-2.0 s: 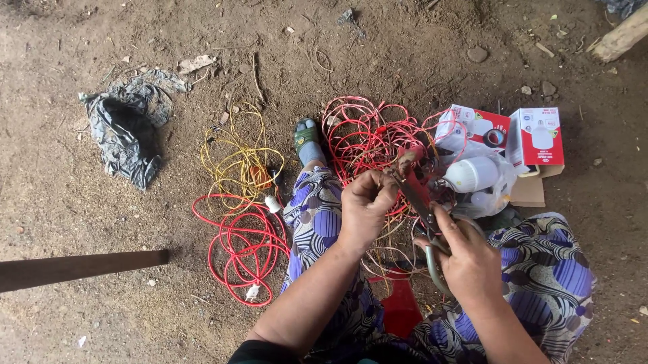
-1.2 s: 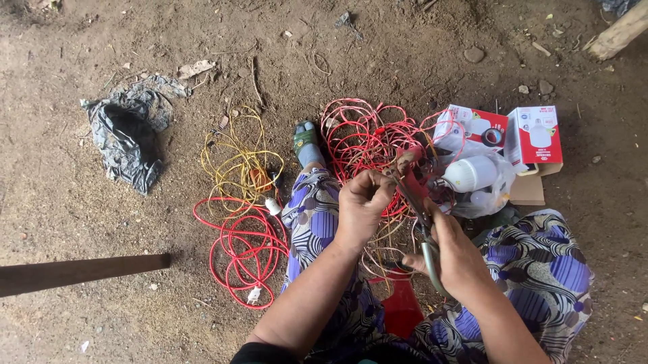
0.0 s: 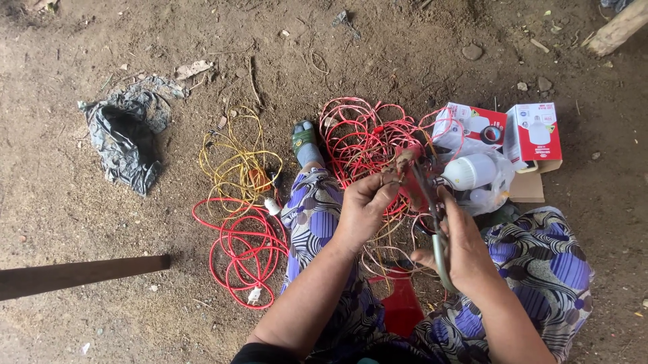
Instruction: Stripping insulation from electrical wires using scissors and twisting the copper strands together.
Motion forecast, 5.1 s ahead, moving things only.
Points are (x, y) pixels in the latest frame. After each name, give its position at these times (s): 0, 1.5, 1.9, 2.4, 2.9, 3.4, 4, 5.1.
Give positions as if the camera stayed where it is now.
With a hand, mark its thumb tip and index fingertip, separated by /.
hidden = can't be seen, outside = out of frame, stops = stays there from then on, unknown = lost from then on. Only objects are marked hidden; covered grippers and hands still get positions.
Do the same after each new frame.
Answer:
large scissors with grey-green handles: (436, 220) (496, 189) (433, 216) (431, 215) (434, 213) (434, 213) (435, 217) (432, 226)
thin tan electrical wire: (390, 239) (435, 244) (398, 240) (397, 241) (398, 240) (402, 243) stops
left hand: (397, 188)/(404, 186) (417, 211)/(430, 203) (389, 185)/(397, 179) (390, 184)/(400, 177) (390, 187)/(401, 176) (390, 188)/(402, 183) (396, 192)/(406, 189) (395, 188)/(404, 182)
right hand: (409, 255)/(443, 189) (462, 201)/(502, 165) (418, 235)/(439, 186) (418, 236)/(438, 186) (419, 235)/(442, 187) (420, 231)/(441, 183) (419, 232)/(439, 183) (417, 240)/(424, 204)

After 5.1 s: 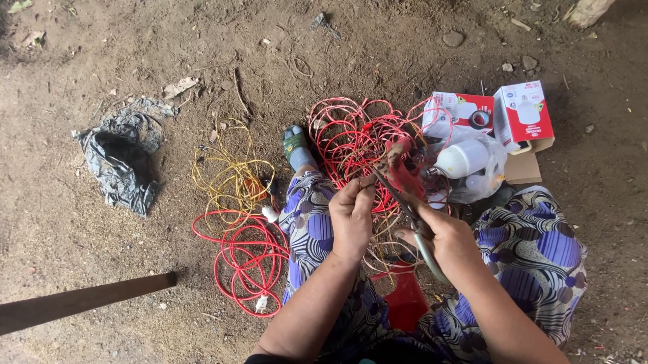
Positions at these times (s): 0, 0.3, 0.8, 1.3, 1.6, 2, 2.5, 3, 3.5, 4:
large scissors with grey-green handles: (413, 218) (415, 222) (423, 212) (416, 208) (416, 207) (419, 209) (417, 211) (428, 194) (443, 188) (439, 193)
thin tan electrical wire: (386, 238) (385, 238) (387, 238) (385, 241) (386, 241) (388, 241) (390, 241) (393, 239) (402, 239) (406, 239)
left hand: (372, 185)/(379, 178) (372, 186)/(379, 179) (373, 186)/(380, 176) (374, 186)/(380, 178) (375, 186)/(381, 181) (379, 189)/(384, 188) (379, 192)/(384, 192) (372, 200)/(380, 189) (401, 214)/(403, 212) (406, 217)/(410, 217)
right hand: (400, 234)/(404, 197) (400, 235)/(401, 212) (401, 235)/(425, 173) (436, 226)/(419, 163) (424, 222)/(425, 166) (417, 217)/(427, 170) (436, 218)/(421, 171) (410, 211)/(429, 177) (416, 207)/(427, 177) (418, 209)/(425, 181)

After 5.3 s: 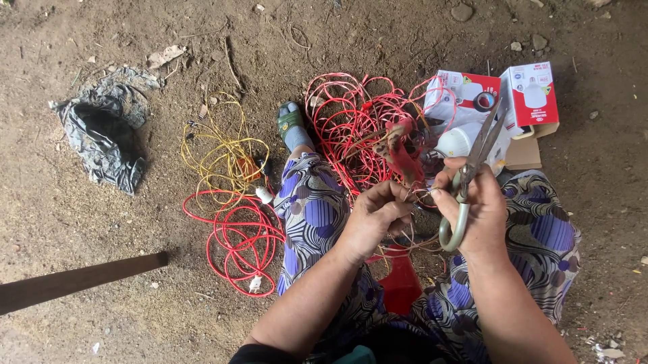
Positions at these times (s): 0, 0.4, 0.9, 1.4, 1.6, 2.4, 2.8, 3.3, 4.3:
large scissors with grey-green handles: (467, 176) (460, 179) (485, 172) (407, 213) (389, 223) (417, 202) (408, 194) (409, 191) (442, 164)
thin tan electrical wire: (410, 231) (409, 230) (413, 227) (371, 238) (360, 237) (374, 228) (372, 230) (371, 230) (421, 234)
left hand: (407, 205)/(410, 200) (409, 203)/(407, 204) (413, 206)/(410, 200) (362, 169)/(368, 173) (347, 164)/(354, 169) (365, 177)/(366, 174) (354, 169)/(359, 165) (353, 171)/(361, 159) (395, 200)/(408, 202)
right hand: (434, 190)/(446, 163) (430, 196)/(440, 168) (448, 184)/(464, 157) (433, 248)/(384, 213) (413, 252)/(369, 228) (393, 228)/(410, 192) (412, 213)/(410, 177) (414, 211)/(400, 181) (434, 182)/(445, 144)

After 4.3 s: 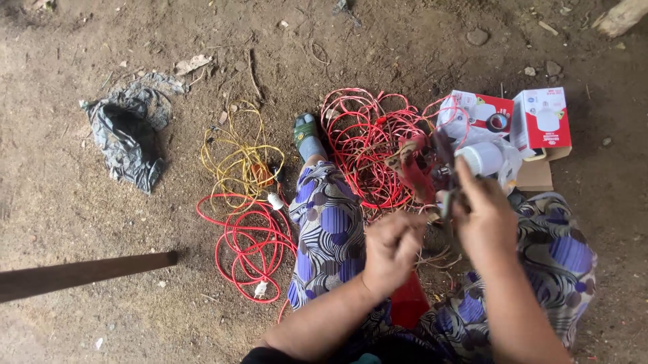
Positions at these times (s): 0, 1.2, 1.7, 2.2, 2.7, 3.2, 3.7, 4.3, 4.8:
large scissors with grey-green handles: (452, 182) (405, 216) (427, 196) (404, 214) (405, 214) (404, 218) (410, 207) (416, 219) (420, 223)
thin tan electrical wire: (430, 248) (382, 241) (423, 252) (382, 242) (385, 243) (387, 244) (397, 243) (383, 245) (385, 243)
left hand: (406, 214)/(418, 215) (366, 191)/(372, 184) (401, 217)/(412, 213) (363, 192)/(368, 182) (366, 195)/(371, 186) (370, 198)/(376, 189) (395, 213)/(402, 208) (368, 198)/(375, 183) (373, 196)/(380, 189)
right hand: (443, 199)/(454, 162) (408, 236)/(401, 193) (421, 210)/(428, 171) (409, 237)/(401, 199) (413, 240)/(402, 200) (405, 238)/(399, 194) (417, 222)/(414, 181) (411, 231)/(408, 199) (413, 269)/(410, 207)

